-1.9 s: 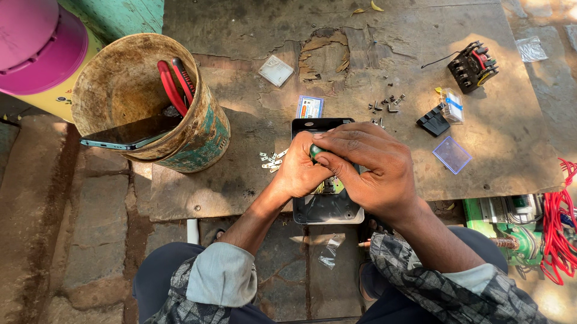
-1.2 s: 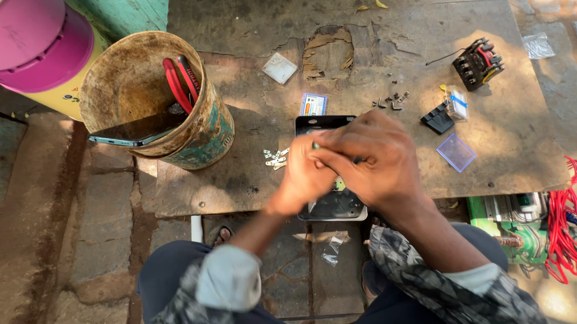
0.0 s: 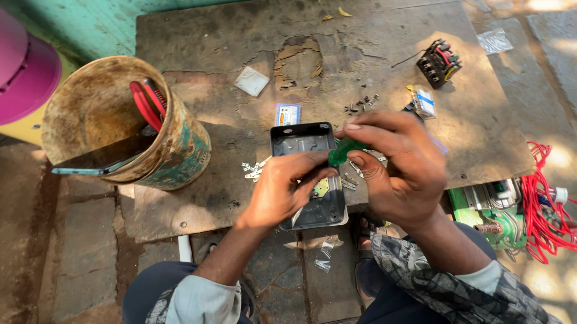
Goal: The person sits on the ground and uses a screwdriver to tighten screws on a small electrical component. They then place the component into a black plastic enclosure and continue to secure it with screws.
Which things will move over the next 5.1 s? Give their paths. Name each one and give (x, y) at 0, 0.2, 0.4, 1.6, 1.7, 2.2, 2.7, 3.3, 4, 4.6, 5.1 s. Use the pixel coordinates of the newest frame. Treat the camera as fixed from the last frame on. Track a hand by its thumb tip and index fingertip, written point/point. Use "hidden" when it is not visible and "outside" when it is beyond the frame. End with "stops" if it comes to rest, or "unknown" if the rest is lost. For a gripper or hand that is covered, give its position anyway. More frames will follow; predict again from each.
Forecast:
left hand: (331, 174)/(331, 153) (334, 173)/(334, 157) (323, 176)/(326, 162) (317, 181)/(326, 167) (318, 180)/(326, 167) (325, 176)/(328, 167) (321, 177)/(326, 165) (327, 174)/(329, 163) (326, 165)/(328, 152) (331, 173)/(329, 157) (326, 166)/(331, 149)
right hand: (345, 150)/(350, 127) (340, 160)/(339, 133) (330, 164)/(328, 140) (325, 164)/(326, 139) (325, 164)/(325, 137) (319, 163)/(320, 133) (329, 167)/(330, 135) (320, 160)/(327, 133) (334, 169)/(333, 139) (323, 165)/(335, 139) (328, 167)/(335, 137)

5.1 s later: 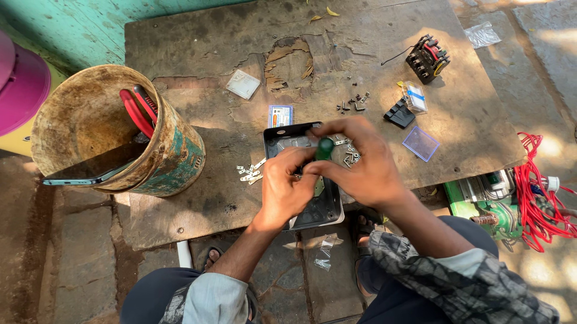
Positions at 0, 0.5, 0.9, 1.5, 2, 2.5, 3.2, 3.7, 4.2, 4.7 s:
green-handled screwdriver: (322, 154) (326, 153) (324, 153) (325, 152) (324, 160) (332, 161) (328, 178) (325, 181) (321, 186) (323, 178)
left hand: (316, 167)/(319, 150) (325, 171)/(325, 157) (324, 167)/(325, 152) (326, 197)/(303, 137) (281, 216)/(260, 180) (284, 218)/(265, 191) (283, 219)/(263, 192) (283, 219)/(263, 191) (284, 219)/(263, 191) (288, 221)/(262, 185)
right hand: (317, 168)/(321, 138) (320, 165)/(317, 141) (322, 161)/(318, 138) (322, 161)/(325, 138) (332, 158)/(323, 136) (331, 163)/(332, 139) (330, 180)/(327, 165) (331, 188)/(320, 174) (326, 193)/(309, 183) (323, 176)/(319, 161)

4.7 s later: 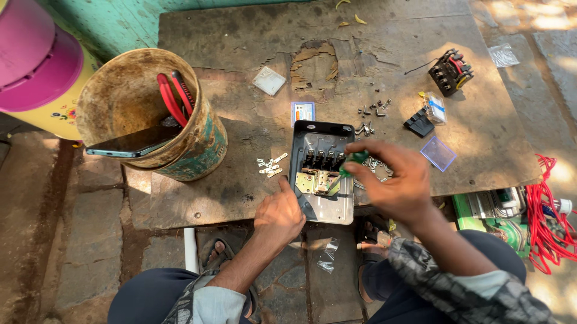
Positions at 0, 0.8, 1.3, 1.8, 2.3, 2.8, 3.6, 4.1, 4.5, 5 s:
green-handled screwdriver: (348, 167) (348, 171) (347, 163) (355, 157) (326, 161) (324, 162) (315, 166) (319, 160) stops
left hand: (301, 214)/(279, 177) (301, 211)/(280, 178) (299, 201)/(281, 188) (303, 192)/(283, 181) (294, 188)/(284, 181) (292, 186)/(283, 187) (293, 188)/(283, 188) (294, 190)/(283, 186) stops
right hand: (348, 166)/(346, 150) (348, 169)/(341, 160) (342, 174)/(340, 141) (349, 159)/(373, 129) (321, 163)/(325, 138) (321, 165)/(323, 144) (317, 173)/(313, 151) (314, 157)/(318, 127) (311, 156)/(318, 128) (316, 159)/(320, 126)

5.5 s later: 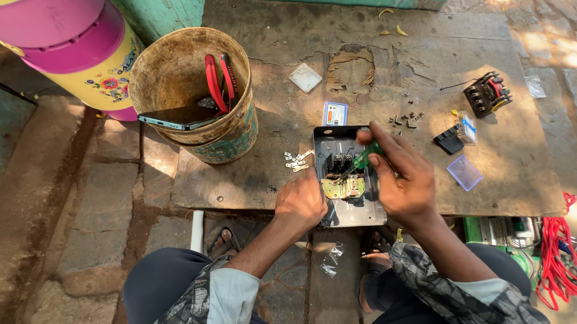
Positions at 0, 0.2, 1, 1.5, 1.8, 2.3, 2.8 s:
left hand: (322, 197)/(309, 182) (324, 198)/(312, 181) (324, 196)/(312, 181) (324, 199)/(312, 181) (328, 200)/(312, 178) (330, 198)/(307, 170) (331, 198)/(310, 169)
right hand: (372, 162)/(376, 133) (360, 160)/(373, 129) (364, 157)/(365, 133) (368, 152)/(371, 135) (370, 164)/(362, 146) (367, 161)/(367, 147) (364, 167)/(360, 149)

